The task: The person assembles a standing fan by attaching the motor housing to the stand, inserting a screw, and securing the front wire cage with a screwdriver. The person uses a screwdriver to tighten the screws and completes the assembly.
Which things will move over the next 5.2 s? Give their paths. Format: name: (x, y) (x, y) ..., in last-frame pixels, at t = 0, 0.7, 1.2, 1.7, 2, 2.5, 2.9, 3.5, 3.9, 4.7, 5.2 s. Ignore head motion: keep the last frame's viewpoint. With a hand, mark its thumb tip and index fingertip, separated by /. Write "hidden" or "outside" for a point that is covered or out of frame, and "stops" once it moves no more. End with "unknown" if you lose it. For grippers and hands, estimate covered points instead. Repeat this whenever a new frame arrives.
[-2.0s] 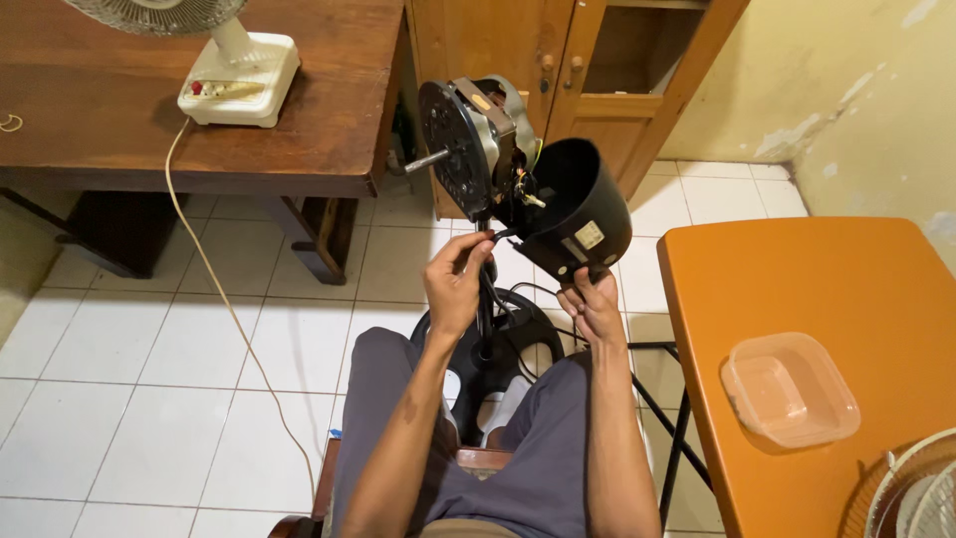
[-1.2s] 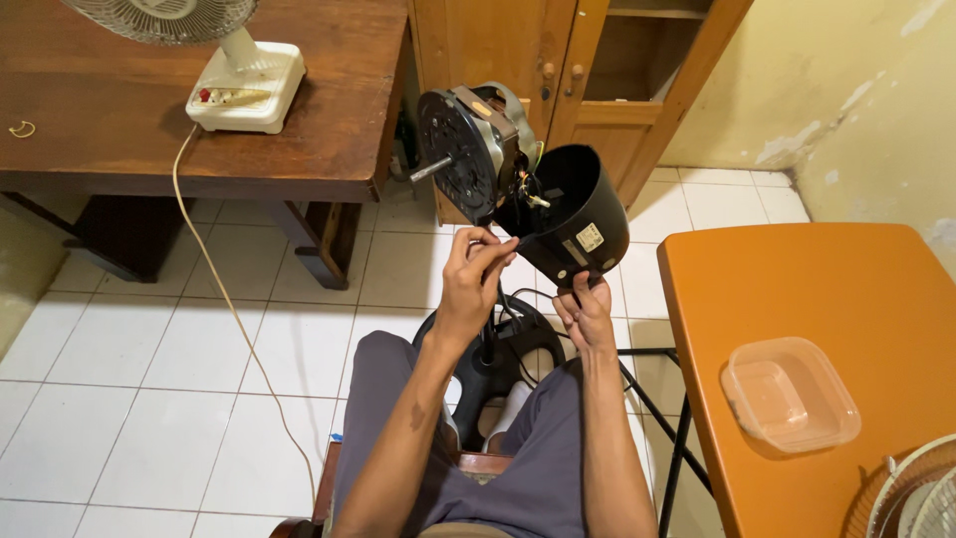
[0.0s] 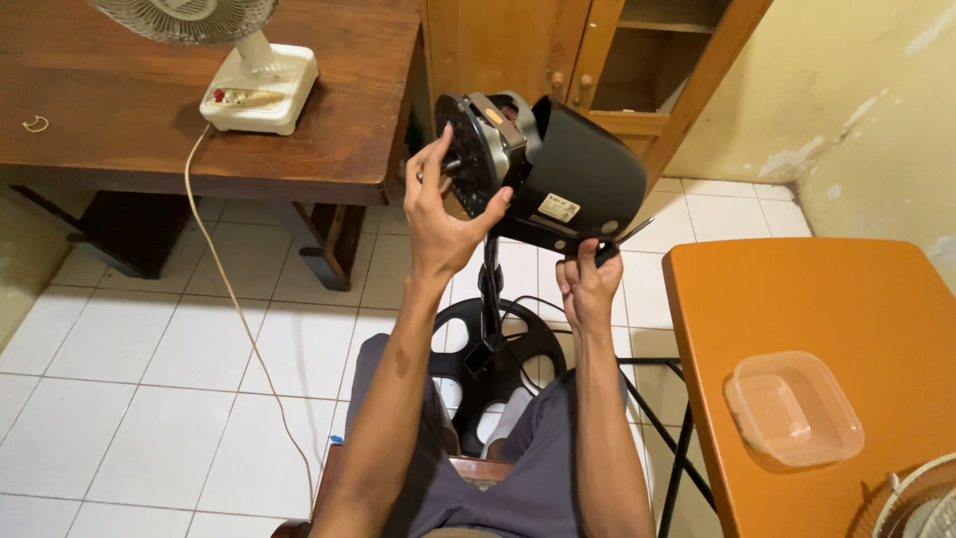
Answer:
black plastic motor cover: (577, 179) (544, 166) (533, 161) (535, 158) (524, 163) (510, 178) (501, 172) (491, 177) (512, 173) (512, 185) (511, 189)
black standing fan with motor: (490, 232) (494, 245) (493, 242) (492, 240) (492, 244) (491, 267) (491, 265) (485, 268) (491, 272) stops
black-handled screwdriver: (612, 247) (602, 237) (600, 226) (599, 222) (610, 219) (548, 256) (473, 258) (480, 267) (524, 262) (544, 275) (537, 285)
left hand: (505, 193)/(448, 127) (464, 190)/(460, 141) (475, 204)/(464, 145) (460, 186)/(466, 164) (443, 175)/(462, 158) (429, 153)/(468, 144) (436, 129)/(482, 123) (420, 133)/(465, 125) (425, 138)/(471, 130) (426, 118)/(422, 123) (458, 103)/(493, 99)
right hand: (595, 239)/(582, 241) (568, 238)/(595, 193) (559, 223)/(608, 174) (557, 220)/(605, 173) (541, 243)/(613, 161) (466, 256)/(593, 191) (434, 237)/(571, 198) (436, 241)/(563, 196) (478, 245)/(590, 176) (489, 263)/(592, 187) (481, 266)/(591, 197)

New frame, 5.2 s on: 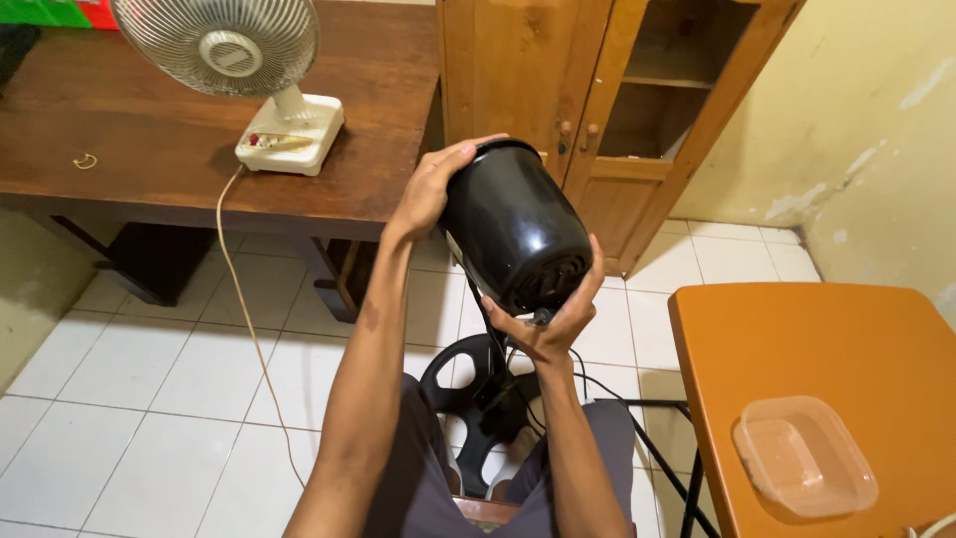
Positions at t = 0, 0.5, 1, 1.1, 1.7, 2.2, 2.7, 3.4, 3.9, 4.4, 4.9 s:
black plastic motor cover: (517, 226) (524, 229) (532, 234) (528, 231) (535, 224) stops
black-handled screwdriver: (541, 317) (544, 323) (547, 332) (546, 329) (547, 318) (549, 315) (556, 306) (558, 311) (560, 312) (561, 308) (574, 304)
left hand: (470, 148)/(502, 144) (474, 149)/(507, 149) (474, 145)/(503, 160) (475, 148)/(503, 163) (455, 153)/(479, 197) (453, 149)/(496, 188) (443, 152)/(478, 193) (445, 165)/(496, 165) (434, 152)/(496, 173) (444, 150)/(493, 178) (448, 161)/(481, 174)
right hand: (487, 298)/(592, 235) (490, 294)/(600, 241) (500, 304)/(609, 257) (499, 299)/(608, 252) (502, 291)/(609, 246) (501, 287)/(610, 242) (500, 289)/(608, 240) (507, 291)/(616, 245) (507, 291)/(616, 245) (506, 289)/(612, 242) (513, 291)/(621, 232)

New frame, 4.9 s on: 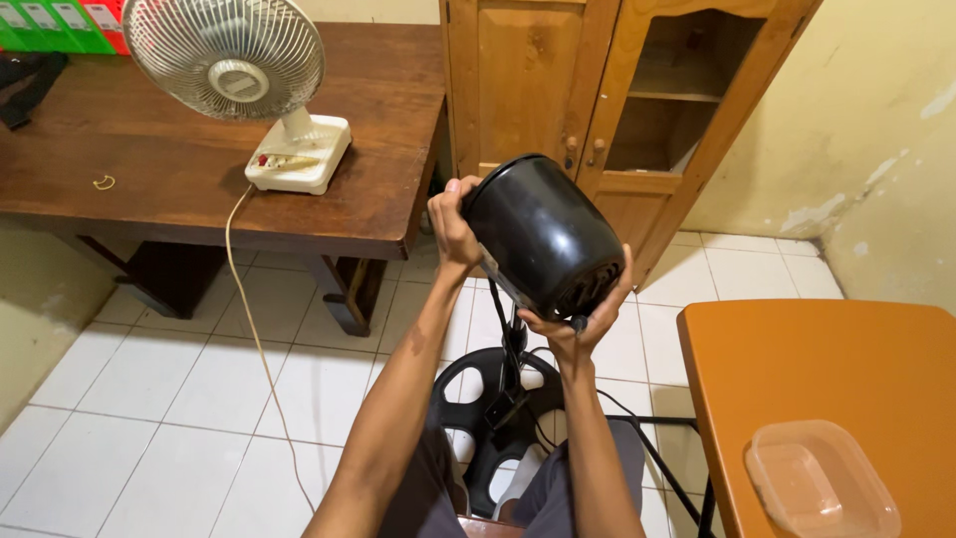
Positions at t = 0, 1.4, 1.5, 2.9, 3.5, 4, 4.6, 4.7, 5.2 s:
black standing fan with motor: (514, 318) (518, 326) (520, 327) (517, 315) (515, 325) (513, 328) (513, 333) stops
black-handled screwdriver: (578, 323) (582, 321) (578, 326) (591, 307) (604, 333) (630, 263) (622, 242) stops
left hand: (450, 181)/(484, 192) (495, 180)/(498, 198) (494, 177)/(498, 200) (512, 207)/(504, 198) (485, 197)/(504, 180) (482, 187)/(505, 173) (496, 189)/(516, 182) (501, 191)/(518, 182) (474, 198)/(490, 181)
right hand: (516, 310)/(624, 250) (519, 305)/(619, 236) (517, 308)/(623, 242) (522, 300)/(622, 224) (588, 308)/(602, 255) (609, 234)/(599, 198) (597, 219)/(582, 200) stops

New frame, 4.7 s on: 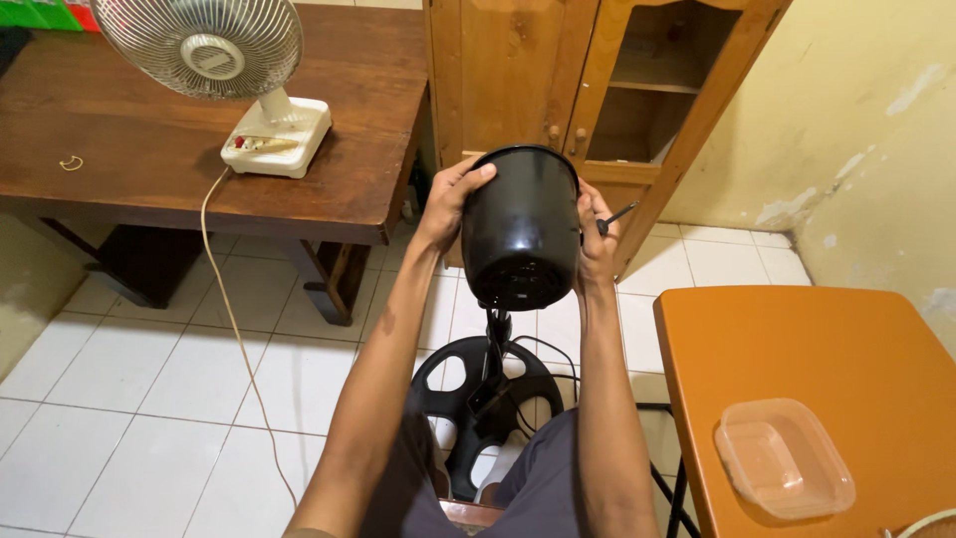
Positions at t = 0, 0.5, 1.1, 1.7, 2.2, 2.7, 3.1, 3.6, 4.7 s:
black plastic motor cover: (520, 226) (520, 227) (517, 215) (511, 216) (495, 202) (503, 190) (504, 187) (518, 199) (511, 194)
black standing fan with motor: (499, 312) (498, 316) (496, 311) (499, 305) (495, 302) (496, 293) (498, 298) (503, 310) (496, 304)
black-handled screwdriver: (609, 221) (607, 225) (608, 224) (605, 255) (525, 304) (499, 319) (639, 265) (594, 211) (598, 231)
left hand: (487, 169)/(503, 161) (460, 173)/(475, 159) (506, 299)/(463, 184) (454, 265)/(434, 238) (504, 293)/(420, 186) (512, 279)/(433, 173) (496, 276)/(447, 165) (484, 295)/(467, 171) (475, 271)/(463, 165)
right hand: (584, 197)/(570, 180) (586, 199)/(567, 181) (587, 198)/(574, 182) (573, 227)/(581, 221) (507, 258)/(531, 255) (497, 275)/(500, 249) (602, 226)/(627, 199) (552, 244)/(558, 159) (557, 213)/(565, 173)

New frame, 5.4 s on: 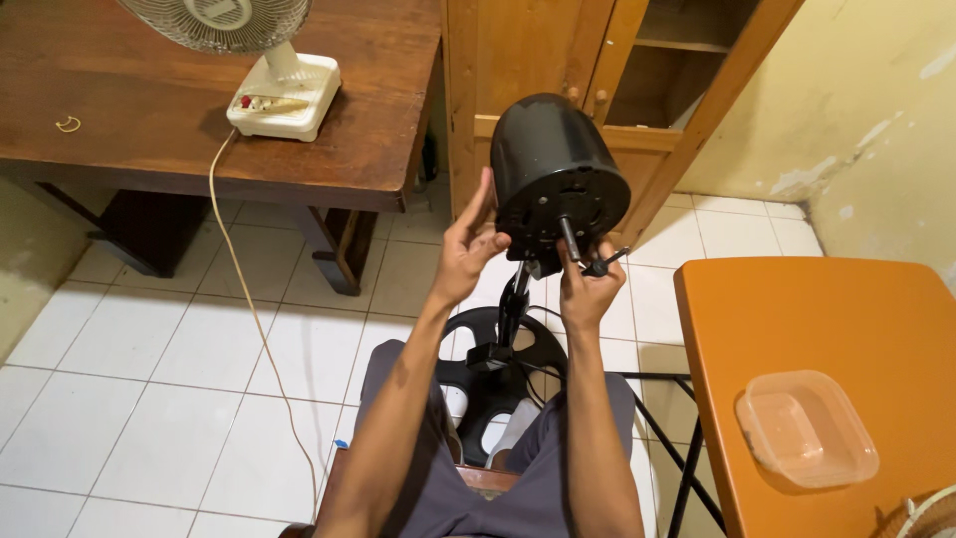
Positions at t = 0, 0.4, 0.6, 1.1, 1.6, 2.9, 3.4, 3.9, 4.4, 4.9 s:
black plastic motor cover: (550, 152) (550, 150) (552, 149) (546, 145) (550, 144) (502, 120) stops
black standing fan with motor: (521, 275) (521, 273) (522, 273) (518, 268) (522, 267) (504, 259) stops
black-handled screwdriver: (602, 265) (604, 262) (604, 262) (602, 253) (608, 254) (836, 446) (808, 458) (808, 472) (813, 477) (816, 477)
clear plastic container: (807, 429) (807, 429) (807, 429) (807, 429) (807, 429) (840, 446) (825, 437) (812, 437) (799, 433) (793, 429)
left hand: (510, 238)/(487, 173) (505, 235)/(505, 207) (507, 235)/(509, 210) (502, 238)/(501, 217) (492, 239)/(492, 222) (787, 420)/(804, 412) (753, 435)/(772, 436) (750, 436)/(770, 438) (757, 436)/(751, 429) (751, 431)/(746, 424)
right hand: (559, 239)/(570, 237) (560, 238)/(579, 257) (562, 237)/(573, 246) (558, 234)/(569, 241) (562, 235)/(570, 235) (817, 435)/(824, 440) (804, 463)/(816, 454) (805, 469)/(818, 464) stops

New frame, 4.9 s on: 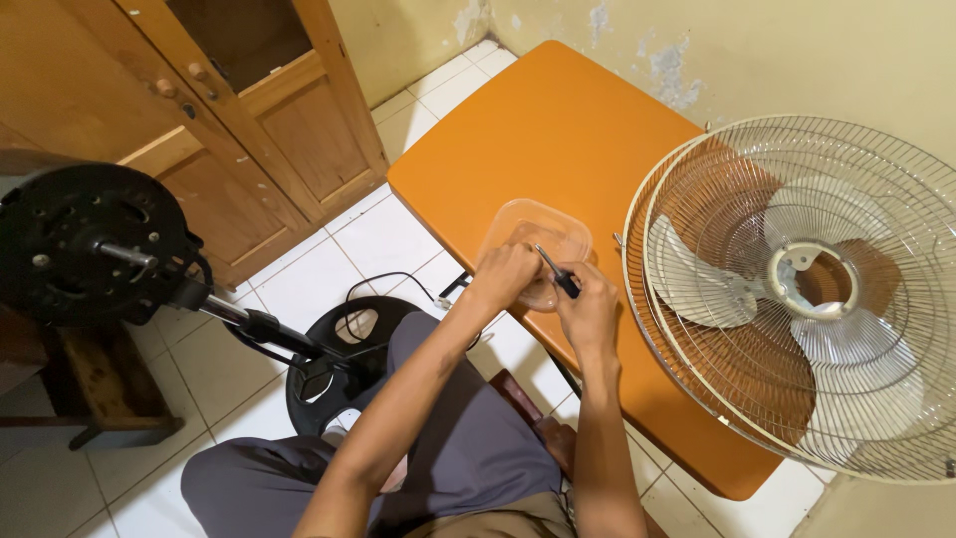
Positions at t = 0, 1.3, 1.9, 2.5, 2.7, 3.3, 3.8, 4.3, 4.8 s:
black-handled screwdriver: (560, 276) (557, 269) (557, 268) (550, 255) (521, 256) (337, 292) (218, 337) (185, 346) (156, 355)
clear plastic container: (535, 251) (530, 241) (527, 243) (514, 247) stops
small metal screw: hidden hidden hidden (496, 204) (483, 217) (322, 268) (229, 321) (165, 346) (140, 345)
left hand: (528, 271)/(522, 269) (533, 267)/(529, 266) (531, 274)/(525, 271) (508, 204)/(504, 200) (469, 201)/(483, 193) (307, 271)/(318, 259) (220, 325)/(231, 310) (175, 351)/(174, 329) (136, 359)/(125, 337)
right hand: (555, 278)/(558, 267) (558, 275)/(557, 260) (562, 274)/(559, 257) (530, 255)/(544, 245) (498, 250)/(506, 242) (321, 287)/(319, 272) (245, 337)/(185, 318) (185, 359)/(145, 343) (164, 355)/(148, 341)

